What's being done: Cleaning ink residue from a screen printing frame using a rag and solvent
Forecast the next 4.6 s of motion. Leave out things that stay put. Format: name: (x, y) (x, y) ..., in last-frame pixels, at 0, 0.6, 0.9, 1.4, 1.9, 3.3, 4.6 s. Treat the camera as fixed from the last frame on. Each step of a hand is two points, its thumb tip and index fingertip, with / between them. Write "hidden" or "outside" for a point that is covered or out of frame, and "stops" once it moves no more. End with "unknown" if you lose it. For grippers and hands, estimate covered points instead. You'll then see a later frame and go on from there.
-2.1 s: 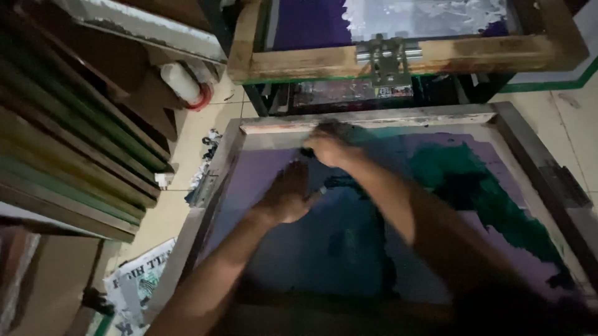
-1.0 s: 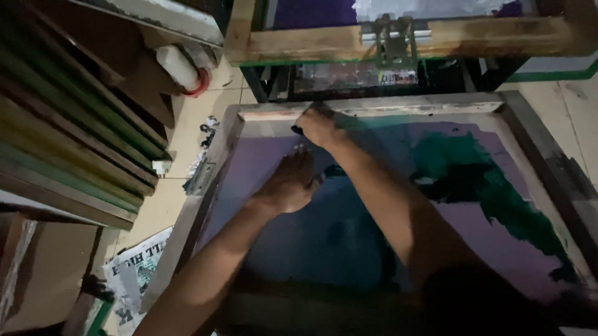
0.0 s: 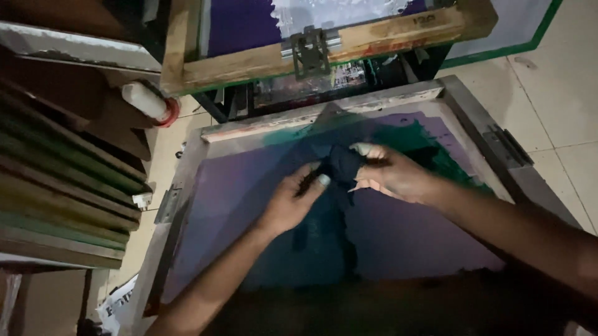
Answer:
dark ink-stained rag: (341, 168) (324, 173) (333, 170) (338, 174) (338, 182) (333, 178) (324, 178)
left hand: (331, 171)/(328, 163) (324, 169)/(318, 185) (317, 170)/(318, 183) (328, 171)/(327, 179) (334, 179)/(316, 203) (309, 163)/(320, 181) (310, 173)/(310, 173)
right hand: (345, 173)/(334, 160) (336, 173)/(338, 165) (350, 152)/(348, 153) (331, 162)/(336, 148) (332, 169)/(336, 158) (384, 116)/(370, 140) (329, 188)/(336, 163)

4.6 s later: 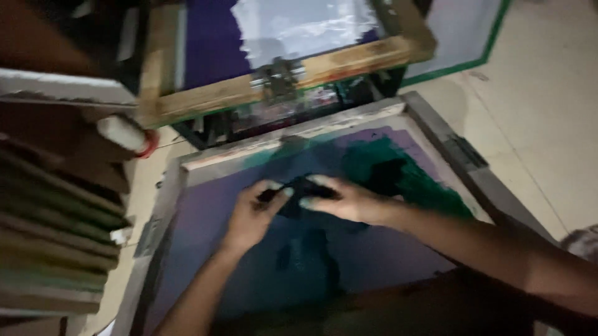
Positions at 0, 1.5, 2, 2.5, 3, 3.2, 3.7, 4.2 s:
dark ink-stained rag: (301, 196) (306, 199) (316, 206) (322, 214) (332, 189) (359, 151) (337, 139) (324, 143)
left hand: (287, 193)/(287, 193) (293, 192)/(295, 189) (308, 213)/(308, 202) (314, 236)/(310, 206) (307, 224)/(305, 200) (282, 206)/(283, 183) (288, 209)/(288, 192) (289, 211)/(288, 192)
right hand: (306, 205)/(312, 181) (310, 202)/(301, 196) (325, 213)/(316, 206) (325, 219)/(325, 219) (327, 197)/(322, 173) (354, 148)/(344, 141) (334, 145)/(332, 140) (323, 141)/(319, 136)

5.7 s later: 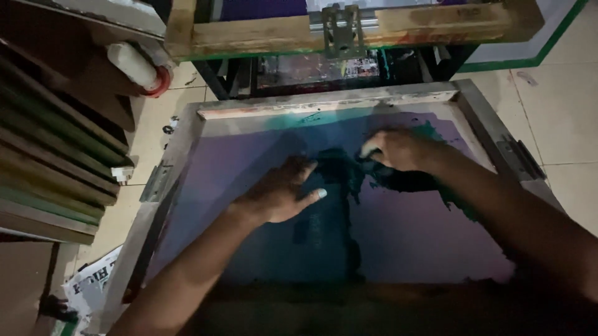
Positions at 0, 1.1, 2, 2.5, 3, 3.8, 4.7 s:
dark ink-stained rag: (369, 159) (338, 140) (282, 128) (352, 106) (425, 113) (409, 113) (369, 134)
left hand: (324, 192)/(313, 167) (310, 180)/(295, 154) (311, 183)/(298, 156) (307, 173)/(293, 151) (315, 174)/(296, 154) (318, 190)/(312, 163) (322, 183)/(313, 157)
right hand: (368, 158)/(361, 154) (333, 141)/(326, 132) (293, 112)/(285, 117) (352, 102)/(355, 109) (422, 110)/(421, 104) (409, 122)/(416, 108) (367, 134)/(364, 125)

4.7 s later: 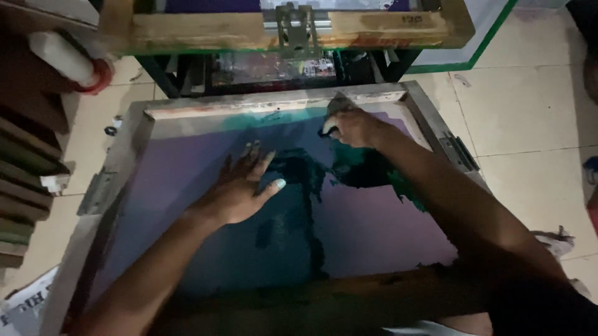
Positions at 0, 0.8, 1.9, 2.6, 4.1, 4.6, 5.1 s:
dark ink-stained rag: (328, 132) (326, 135) (198, 132) outside (311, 112) (346, 142) (336, 169)
translucent plastic solvent bottle: hidden hidden outside outside (242, 117) (260, 134) (248, 127)
left hand: (284, 183)/(274, 156) (284, 187)/(276, 158) (127, 197)/(127, 183) outside (215, 140)/(151, 51) (276, 161)/(247, 86) (297, 166)/(295, 93)
right hand: (326, 133)/(323, 124) (327, 121)/(333, 123) (190, 124)/(187, 119) outside (237, 152)/(268, 75) (360, 138)/(348, 125) (350, 153)/(334, 139)

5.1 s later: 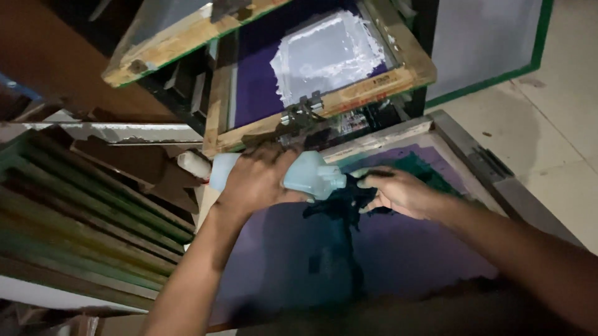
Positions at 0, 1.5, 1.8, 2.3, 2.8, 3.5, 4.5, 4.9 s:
dark ink-stained rag: (357, 193) (358, 205) (360, 203) (357, 200) (342, 174) outside (240, 236) (401, 153)
translucent plastic solvent bottle: (276, 175) (282, 188) (278, 188) (281, 191) (256, 193) outside hidden hidden
left hand: (312, 194)/(299, 148) (316, 214)/(309, 174) (314, 212)/(307, 172) (316, 210)/(304, 170) (292, 201)/(262, 155) outside (172, 281)/(160, 259) (321, 217)/(316, 193)
right hand: (360, 178)/(354, 171) (358, 191)/(359, 185) (351, 189)/(354, 184) (355, 183)/(353, 175) (336, 163)/(331, 161) outside (237, 245)/(226, 241) (393, 163)/(392, 145)

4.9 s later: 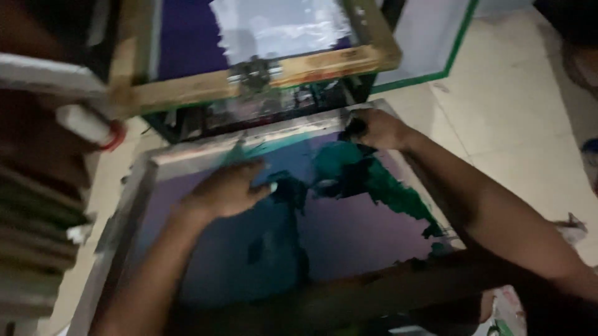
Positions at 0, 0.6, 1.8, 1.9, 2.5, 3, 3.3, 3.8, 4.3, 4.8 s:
dark ink-stained rag: (354, 129) (352, 126) (337, 137) (328, 137) (313, 158) (307, 154) (303, 138) (301, 136) (307, 142) (306, 145)
left hand: (273, 191)/(265, 164) (248, 198)/(247, 173) (264, 214)/(268, 187) (266, 217)/(269, 191) (278, 210)/(274, 183) (285, 211)/(283, 183) (285, 209)/(281, 184) (281, 209)/(271, 180) (278, 199)/(268, 172) (290, 211)/(277, 179)
right hand: (347, 138)/(345, 120) (342, 122)/(351, 119) (331, 139)/(332, 135) (320, 144)/(322, 132) (315, 163)/(317, 158) (304, 157)/(304, 152) (305, 141)/(309, 140) (302, 135)/(306, 141) (309, 144)/(317, 150) (307, 153)/(315, 157)

